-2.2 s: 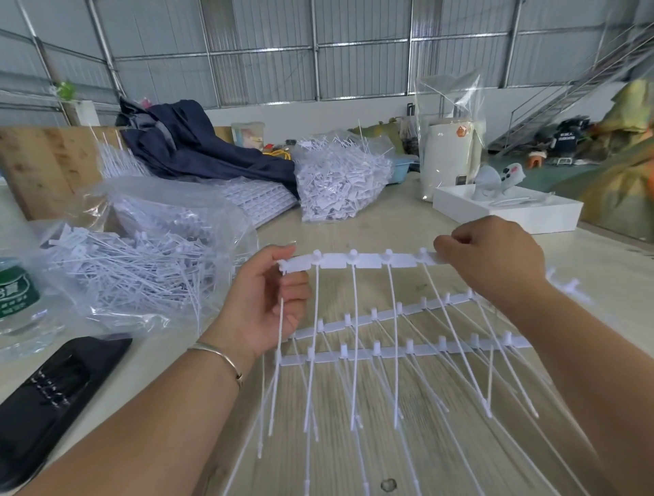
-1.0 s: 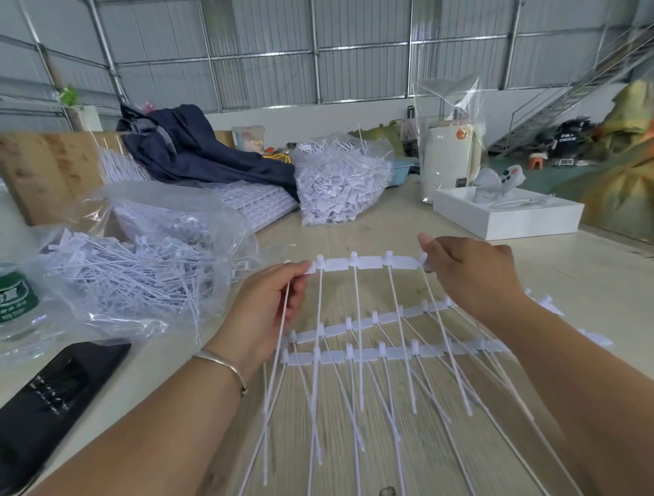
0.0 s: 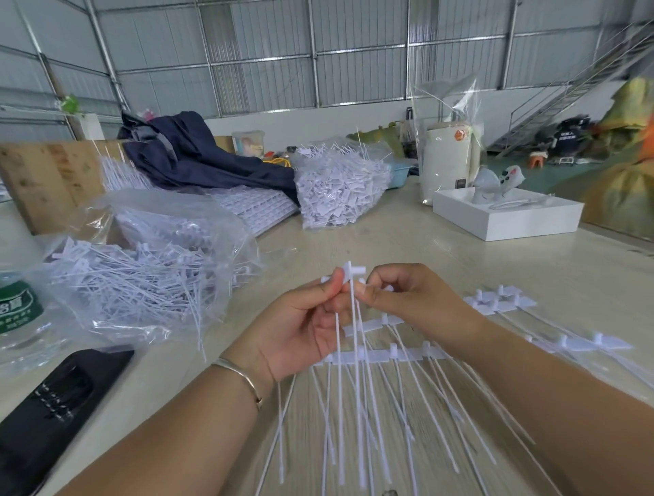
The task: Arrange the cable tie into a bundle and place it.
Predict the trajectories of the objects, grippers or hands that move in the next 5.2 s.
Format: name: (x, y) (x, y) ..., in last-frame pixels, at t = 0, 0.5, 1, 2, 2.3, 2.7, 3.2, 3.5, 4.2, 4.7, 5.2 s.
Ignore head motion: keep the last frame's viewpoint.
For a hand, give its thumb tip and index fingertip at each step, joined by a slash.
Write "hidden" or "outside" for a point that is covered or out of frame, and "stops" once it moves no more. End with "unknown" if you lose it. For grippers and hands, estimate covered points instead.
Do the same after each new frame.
strip of white cable ties: (360, 276) (374, 277) (384, 293) (396, 300) (403, 284) (387, 269) (372, 274) (370, 264) (372, 262) (374, 284) (401, 258)
bundle of white cable ties: hidden hidden hidden (336, 300) (291, 282) (306, 327) (304, 332) (304, 330) (313, 328) (295, 318) (297, 320)
left hand: (356, 282)/(349, 289) (337, 286)/(329, 289) (342, 310)/(334, 312) (349, 294)/(342, 309) (302, 280)/(291, 294) (325, 264)/(320, 296) (349, 282)/(324, 284) (342, 270)/(313, 274) (343, 268)/(332, 288) (335, 286)/(319, 289) (342, 298)/(308, 293)
right hand: (352, 287)/(371, 305) (369, 273)/(375, 273) (398, 270)/(384, 280) (401, 272)/(393, 294) (418, 254)/(410, 270) (407, 251)/(420, 267) (380, 266)/(397, 278) (374, 260)/(424, 276) (392, 239)/(418, 272) (389, 267)/(380, 268) (423, 249)/(435, 271)

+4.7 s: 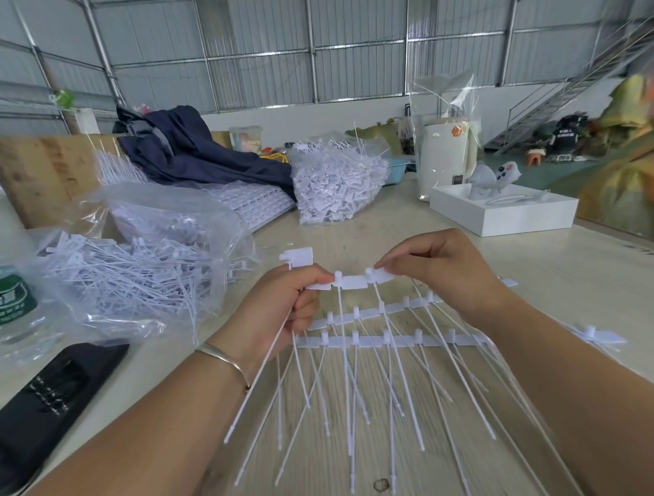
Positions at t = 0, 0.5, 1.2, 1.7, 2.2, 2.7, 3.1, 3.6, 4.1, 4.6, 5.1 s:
strip of white cable ties: (368, 278) (396, 252) (370, 267) (360, 253) (368, 265) (370, 270) (401, 288) (378, 267) (373, 265) (365, 269) (361, 263)
bundle of white cable ties: (289, 312) (291, 313) (288, 320) (305, 321) (306, 321) (302, 319) (302, 322) (306, 320) (293, 319) stops
left hand: (329, 280)/(314, 283) (336, 292)/(303, 287) (340, 274)/(327, 285) (357, 267)/(333, 276) (347, 269)/(332, 282) (353, 279)/(348, 280) (354, 307)/(338, 302) (333, 254)/(343, 293) (346, 281)/(321, 282) (341, 273)/(329, 283) (341, 272)/(325, 280)
right hand: (383, 261)/(375, 262) (417, 243)/(429, 264) (388, 261)/(396, 275) (361, 257)/(355, 262) (369, 254)/(372, 259) (379, 261)/(365, 257) (403, 265)/(391, 283) (388, 270)/(378, 264) (379, 255)/(393, 256) (371, 259)/(408, 279) (368, 254)/(413, 273)

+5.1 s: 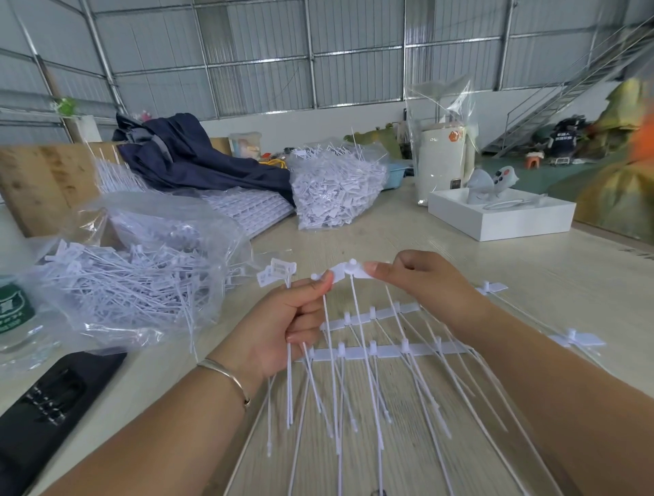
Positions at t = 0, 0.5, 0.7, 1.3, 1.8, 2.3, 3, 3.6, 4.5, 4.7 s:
bundle of white cable ties: (289, 327) (291, 329) (291, 330) (298, 330) (304, 327) (293, 334) (312, 330) (304, 328) (313, 329) (317, 331)
left hand: (337, 279)/(322, 287) (336, 279)/(313, 292) (339, 285)/(315, 295) (346, 282)/(330, 293) (343, 279)/(336, 287) (327, 285)/(305, 296) (330, 275)/(347, 299) (340, 262)/(323, 289) (356, 278)/(337, 289) (361, 288)/(349, 294)
right hand: (364, 261)/(409, 280) (364, 274)/(380, 292) (366, 274)/(372, 289) (362, 277)/(367, 281) (346, 265)/(357, 272) (360, 270)/(372, 278) (366, 291)/(358, 281) (370, 278)/(352, 270) (359, 274)/(392, 292) (355, 269)/(370, 294)

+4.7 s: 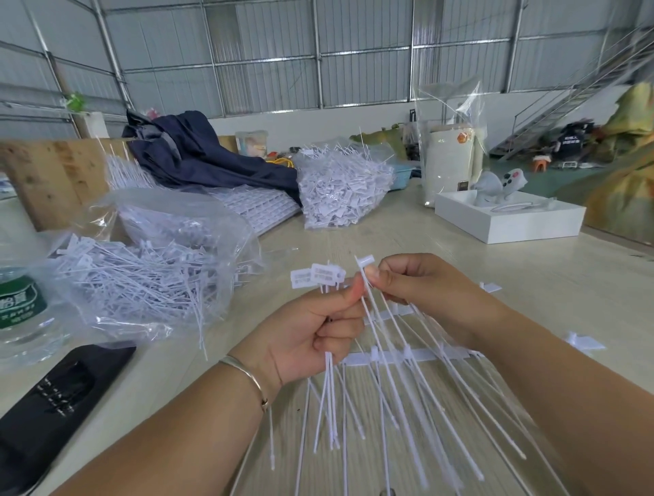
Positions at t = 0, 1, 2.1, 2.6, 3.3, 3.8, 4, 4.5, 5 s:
strip of white cable ties: (367, 263) (378, 276) (374, 279) (373, 271) (387, 251) (373, 271) (372, 280) (369, 289) (375, 286)
bundle of white cable ties: (328, 329) (315, 327) (309, 325) (313, 324) (315, 320) (313, 321) (307, 318) (314, 321) (306, 328)
left hand: (373, 287)/(360, 293) (325, 256)/(353, 291) (351, 287)/(320, 289) (358, 290)/(332, 295) (350, 274)/(337, 295) (339, 261)/(335, 283) (347, 278)/(315, 283) (337, 255)/(327, 296) (355, 293)/(325, 299)
right hand: (367, 269)/(379, 294) (390, 272)/(392, 277) (384, 273)/(434, 289) (384, 272)/(412, 284) (396, 239)/(418, 269) (378, 267)/(390, 282) (376, 275)/(392, 287) (368, 282)/(376, 294) (384, 279)/(390, 283)

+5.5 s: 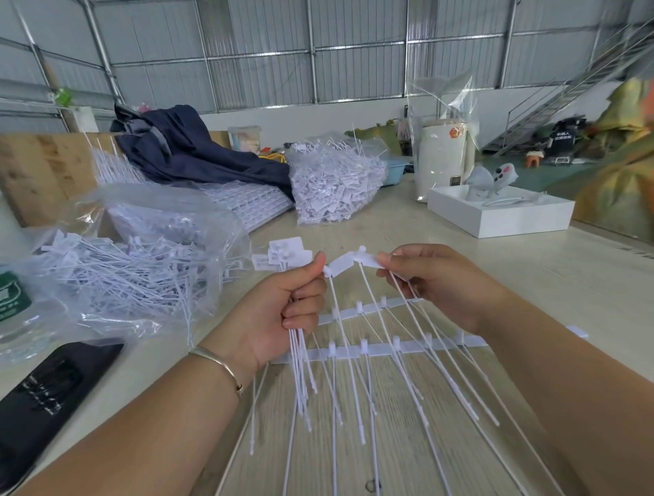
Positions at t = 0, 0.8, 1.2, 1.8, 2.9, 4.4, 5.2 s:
strip of white cable ties: (362, 259) (359, 266) (361, 276) (394, 285) (356, 275) (366, 289) (386, 286)
bundle of white cable ties: (292, 312) (302, 316) (300, 318) (292, 317) (296, 316) (305, 319) (303, 318)
left hand: (326, 259)/(305, 281) (338, 268)/(329, 282) (344, 282)/(342, 282) (338, 295)/(314, 291) (341, 279)/(324, 284) (352, 292)/(323, 302) (349, 294)/(316, 293)
right hand: (377, 260)/(383, 278) (367, 262)/(365, 261) (369, 270)/(366, 263) (393, 269)/(389, 270) (362, 275)/(378, 282) (369, 283)/(363, 285) (387, 280)/(378, 285)

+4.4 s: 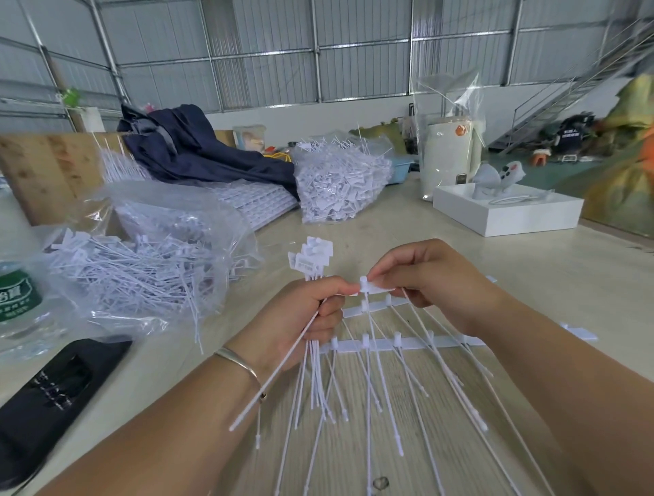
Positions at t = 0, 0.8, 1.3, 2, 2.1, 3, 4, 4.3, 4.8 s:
strip of white cable ties: (373, 287) (392, 285) (383, 290) (373, 263) (373, 261) (368, 259) hidden hidden hidden
bundle of white cable ties: (312, 317) (309, 316) (315, 321) (309, 313) (309, 311) (316, 309) (319, 298) (310, 296) (315, 277)
left hand: (359, 290)/(330, 300) (355, 292)/(323, 291) (347, 269)/(348, 295) (350, 266)/(338, 283) (347, 262)/(337, 281) (354, 263)/(353, 275) (362, 263)/(350, 278) (314, 239)/(329, 257) (317, 229)/(330, 262)
right hand: (375, 281)/(370, 283) (393, 279)/(384, 283) (401, 290)/(384, 286) (391, 266)/(384, 256) (389, 268)/(382, 257) (386, 264)/(390, 260) (365, 257)/(371, 257) (322, 315)/(313, 308) (315, 311)/(325, 334)

